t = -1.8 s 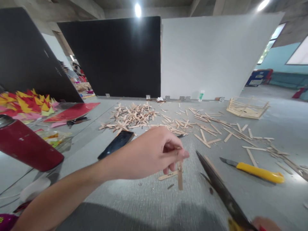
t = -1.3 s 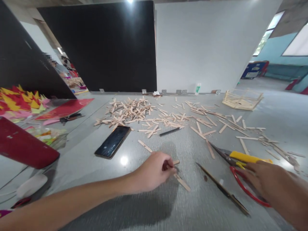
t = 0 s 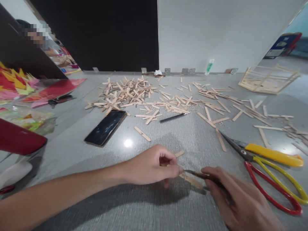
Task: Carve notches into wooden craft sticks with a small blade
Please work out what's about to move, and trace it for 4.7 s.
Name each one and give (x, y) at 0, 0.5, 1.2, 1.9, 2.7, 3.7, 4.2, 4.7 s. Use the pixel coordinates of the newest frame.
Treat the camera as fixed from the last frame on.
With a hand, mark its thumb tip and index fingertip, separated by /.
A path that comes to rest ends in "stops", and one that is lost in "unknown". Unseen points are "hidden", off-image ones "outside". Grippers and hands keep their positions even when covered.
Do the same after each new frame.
slim metal craft knife: (205, 176) (213, 170) (209, 185) (207, 187) (210, 189) (204, 187) (206, 190) (207, 189)
notched wooden craft stick: (191, 179) (172, 176) (180, 155) (181, 155) (181, 155) (180, 155) (181, 154) (181, 150)
left hand: (185, 172)/(174, 183) (189, 160)/(176, 165) (183, 158)/(181, 164) (181, 161)/(174, 177) (180, 163)/(175, 177) (180, 162)/(174, 174) (184, 160)/(181, 174) (185, 159)/(186, 171)
right hand: (212, 182)/(201, 174) (215, 174)/(208, 155) (206, 179)/(194, 163) (204, 180)/(191, 165) (204, 181)/(191, 164) (195, 173)/(185, 161) (200, 181)/(186, 165) (204, 182)/(190, 166)

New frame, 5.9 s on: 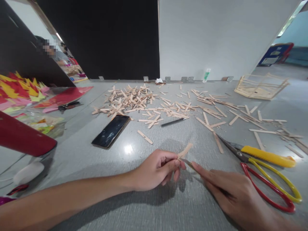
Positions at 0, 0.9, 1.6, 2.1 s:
slim metal craft knife: (202, 175) (204, 169) (207, 172) (206, 169)
notched wooden craft stick: (182, 154) (179, 148) (182, 154) (179, 150)
left hand: (184, 160)/(183, 173) (177, 151)/(178, 163) (180, 155)/(172, 171) (176, 156)/(175, 166)
right hand: (205, 179)/(191, 163) (208, 174)/(196, 159) (208, 174)/(195, 158) (207, 174)/(196, 155)

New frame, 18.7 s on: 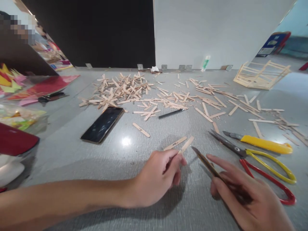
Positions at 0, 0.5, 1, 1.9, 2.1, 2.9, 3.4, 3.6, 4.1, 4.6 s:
slim metal craft knife: (217, 174) (215, 181) (216, 190) (213, 191) (212, 189) (224, 182) (233, 179) (242, 192) outside (238, 188)
notched wooden craft stick: (184, 148) (186, 150) (188, 152) (188, 152) (187, 150) (187, 151) (187, 152) (196, 158) (204, 176) (195, 154)
left hand: (183, 155)/(184, 170) (183, 158)/(184, 177) (183, 162)/(181, 176) (181, 162)/(179, 177) (182, 160)/(183, 174) (184, 154)/(178, 173) (187, 160)/(193, 166) (197, 171)/(204, 181) (222, 207)/(223, 207) (191, 164)/(190, 177)
right hand: (214, 180)/(205, 161) (213, 184)/(199, 163) (212, 190)/(201, 167) (209, 190)/(194, 167) (208, 189)/(194, 167) (218, 186)/(207, 163) (223, 181)/(215, 169) (212, 180)/(208, 172) (221, 198)/(206, 180) (211, 181)/(209, 176)

